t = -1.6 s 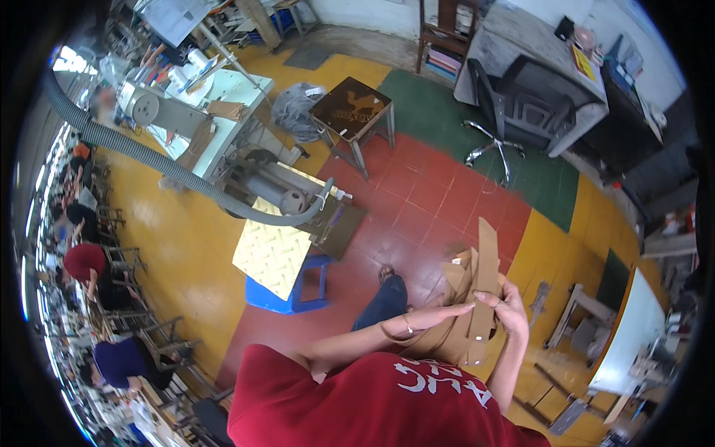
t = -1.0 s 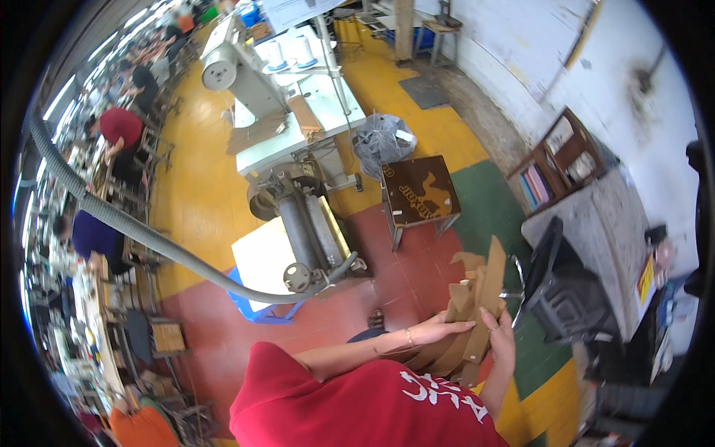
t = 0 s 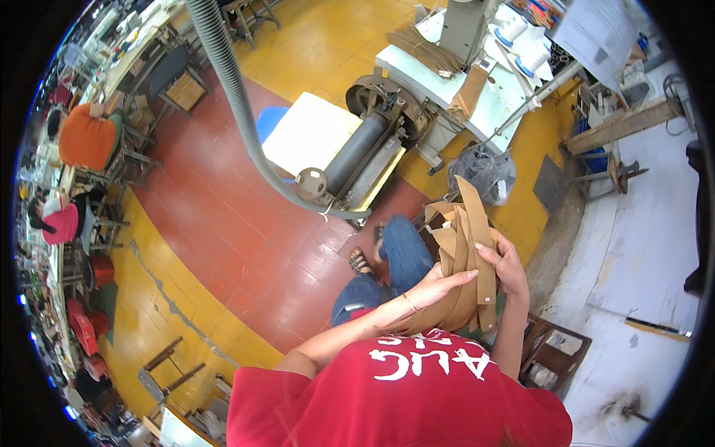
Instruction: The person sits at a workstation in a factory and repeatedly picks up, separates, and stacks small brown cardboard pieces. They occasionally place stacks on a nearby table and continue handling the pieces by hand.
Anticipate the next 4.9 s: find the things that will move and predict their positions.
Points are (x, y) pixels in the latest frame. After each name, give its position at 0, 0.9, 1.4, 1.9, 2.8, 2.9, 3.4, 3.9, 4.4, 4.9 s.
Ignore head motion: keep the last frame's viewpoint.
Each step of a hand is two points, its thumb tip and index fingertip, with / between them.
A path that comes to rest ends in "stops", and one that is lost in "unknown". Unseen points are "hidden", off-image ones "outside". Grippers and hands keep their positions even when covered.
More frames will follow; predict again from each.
bundle of brown strips: (460, 263) (451, 164) (460, 203) (475, 212) (454, 223) (455, 223) (467, 211) (452, 221) (455, 221) (450, 236)
left hand: (472, 272)/(476, 257) (472, 167)/(460, 160) (476, 203)/(465, 201) (503, 212)/(487, 202) (478, 246)/(469, 243) (472, 241)/(462, 236) (453, 209)/(441, 197) (393, 260)/(387, 245) (420, 245)/(431, 232) (425, 234)/(441, 214)
right hand: (478, 247)/(475, 231) (452, 161)/(438, 151) (470, 204)/(449, 194) (494, 213)/(467, 206) (457, 218)/(440, 199) (462, 216)/(449, 196) (457, 188)/(453, 186) (464, 221)/(457, 205) (466, 209)/(461, 203) (464, 226)/(451, 207)

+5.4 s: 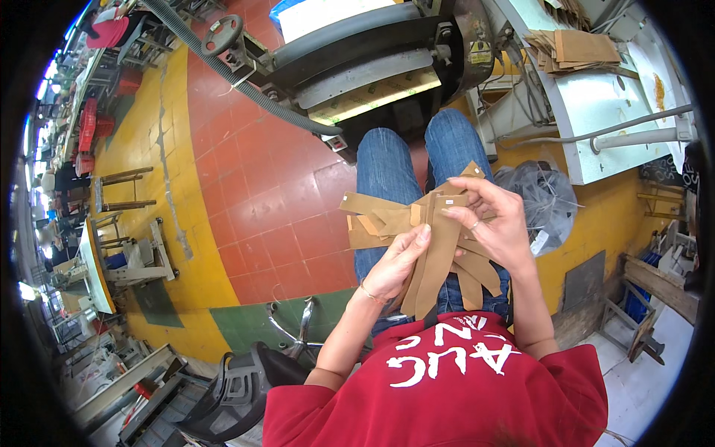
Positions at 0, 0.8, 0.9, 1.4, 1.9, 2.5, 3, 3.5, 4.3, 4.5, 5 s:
bundle of brown strips: (433, 246) (415, 232) (405, 241) (341, 285) (381, 271) (406, 244) (371, 239) (455, 213) (368, 209) (290, 249) (352, 256)
left hand: (423, 226)/(453, 228) (440, 246)/(409, 195) (429, 255)/(387, 198) (277, 240)/(310, 210) (353, 224)/(377, 217) (402, 211)/(407, 200) (336, 214)/(367, 198) (469, 246)/(458, 193) (403, 222)/(391, 194) (263, 227)/(282, 227) (339, 230)/(363, 230)
right hand: (451, 217)/(451, 185) (438, 224)/(434, 215) (422, 240)/(422, 222) (451, 225)/(459, 198) (467, 248)/(453, 220) (440, 244)/(432, 214) (497, 209)/(509, 194) (488, 200)/(481, 198) (481, 191)/(471, 186) (448, 244)/(461, 216) (454, 250)/(463, 223)

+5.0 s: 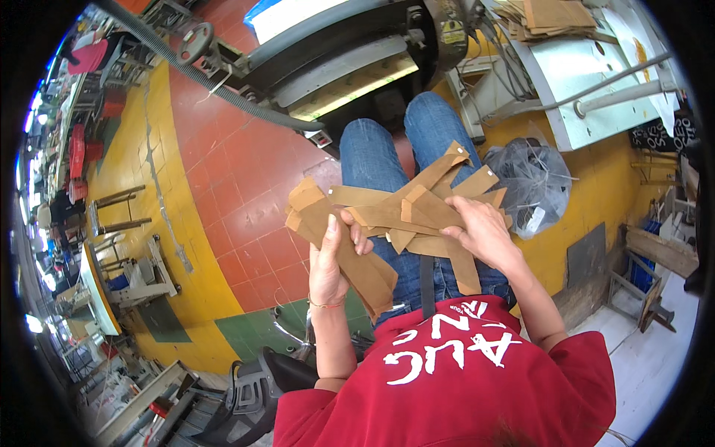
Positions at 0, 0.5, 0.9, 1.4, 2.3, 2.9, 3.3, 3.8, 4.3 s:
bundle of brown strips: (341, 246) (345, 238) (359, 264) (361, 242) (319, 246) (374, 248) (317, 266) (322, 254) (340, 249)
left hand: (325, 220)/(350, 218) (351, 229)/(354, 205) (331, 233)/(349, 219) (329, 223)/(369, 207) (310, 236)/(315, 210) (397, 268)/(379, 226) (295, 270)/(317, 248) (307, 246)/(319, 227) (324, 229)/(339, 218)
right hand: (447, 231)/(454, 204) (367, 253)/(360, 213) (443, 238)/(458, 194) (475, 240)/(483, 243) (461, 227)/(474, 217) (443, 229)/(426, 246) (459, 175)/(450, 156) (465, 222)/(460, 213) (453, 216)/(442, 207)

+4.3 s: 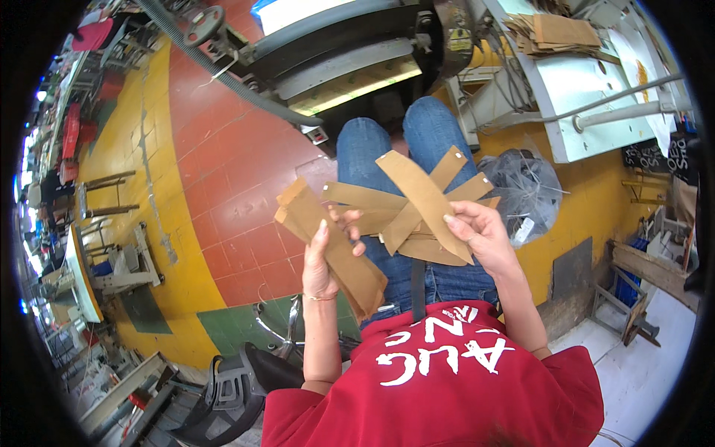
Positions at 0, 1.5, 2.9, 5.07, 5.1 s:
bundle of brown strips: (333, 246) (309, 223) (298, 242) (330, 248) (332, 245)
left hand: (318, 224)/(334, 214) (349, 233)/(321, 188) (307, 298)/(327, 226) (292, 227)/(324, 201) (297, 227)/(330, 201)
right hand: (449, 219)/(438, 210) (427, 161)/(435, 154) (369, 282)/(331, 292) (441, 219)/(445, 194) (444, 215)/(447, 195)

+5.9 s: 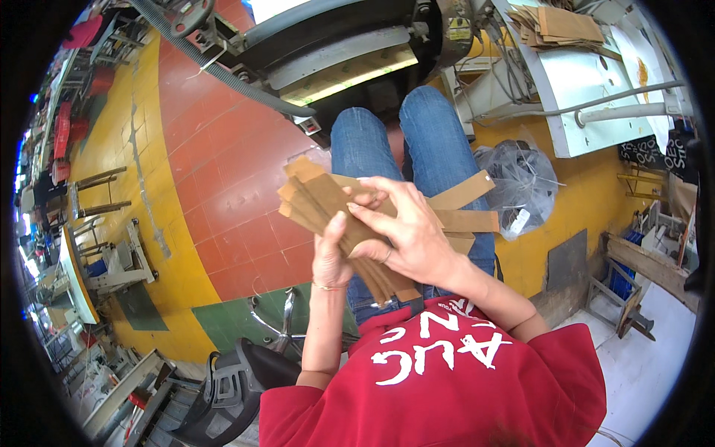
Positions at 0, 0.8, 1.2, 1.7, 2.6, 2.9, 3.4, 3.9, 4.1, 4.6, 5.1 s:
bundle of brown strips: (341, 223) (300, 247) (300, 233) (310, 247) (303, 226) (304, 237) (338, 227) (349, 221) (364, 225) (382, 232) (371, 232)
left hand: (336, 213)/(346, 188) (266, 224)/(283, 204) (282, 225)/(298, 192) (271, 239)/(296, 207) (287, 218)/(294, 194) (259, 234)/(281, 190) (296, 209)/(331, 178) (374, 241)/(379, 183) (381, 231)/(386, 191) (377, 234)/(409, 214) (366, 260)/(398, 213)
right hand: (359, 245)/(363, 202) (387, 202)/(380, 188) (384, 225)/(378, 207) (352, 244)/(364, 248) (355, 259)/(336, 225) (478, 179)/(499, 157) (491, 180)/(500, 171) (351, 237)/(362, 209) (356, 256)/(406, 208) (347, 227)/(383, 169) (347, 213)/(377, 154)

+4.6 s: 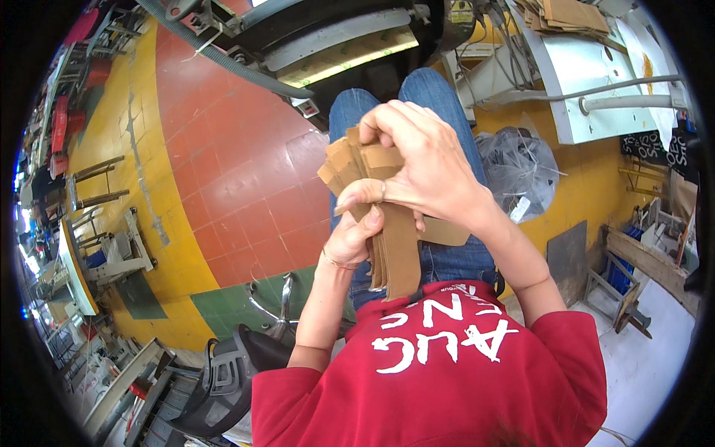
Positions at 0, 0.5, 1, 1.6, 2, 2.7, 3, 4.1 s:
bundle of brown strips: (380, 212) (368, 213) (300, 222) (368, 194) (354, 199) (311, 194) (316, 167) (383, 126)
single brown strip: hidden hidden (432, 165) (472, 225) (447, 179) (464, 191) (485, 90) hidden
left hand: (374, 214)/(408, 195) (363, 242)/(396, 194) (269, 221)/(299, 178) (380, 193)/(391, 158) (367, 211)/(373, 168) (313, 205)/(332, 172) (313, 163)/(333, 129) (410, 134)/(407, 91)
right hand: (343, 206)/(381, 147) (343, 192)/(375, 132) (471, 215)/(463, 202) (531, 183)/(474, 243) (414, 259)/(399, 227) (480, 197)/(477, 178) (517, 134)/(490, 74) (413, 111)/(411, 42)

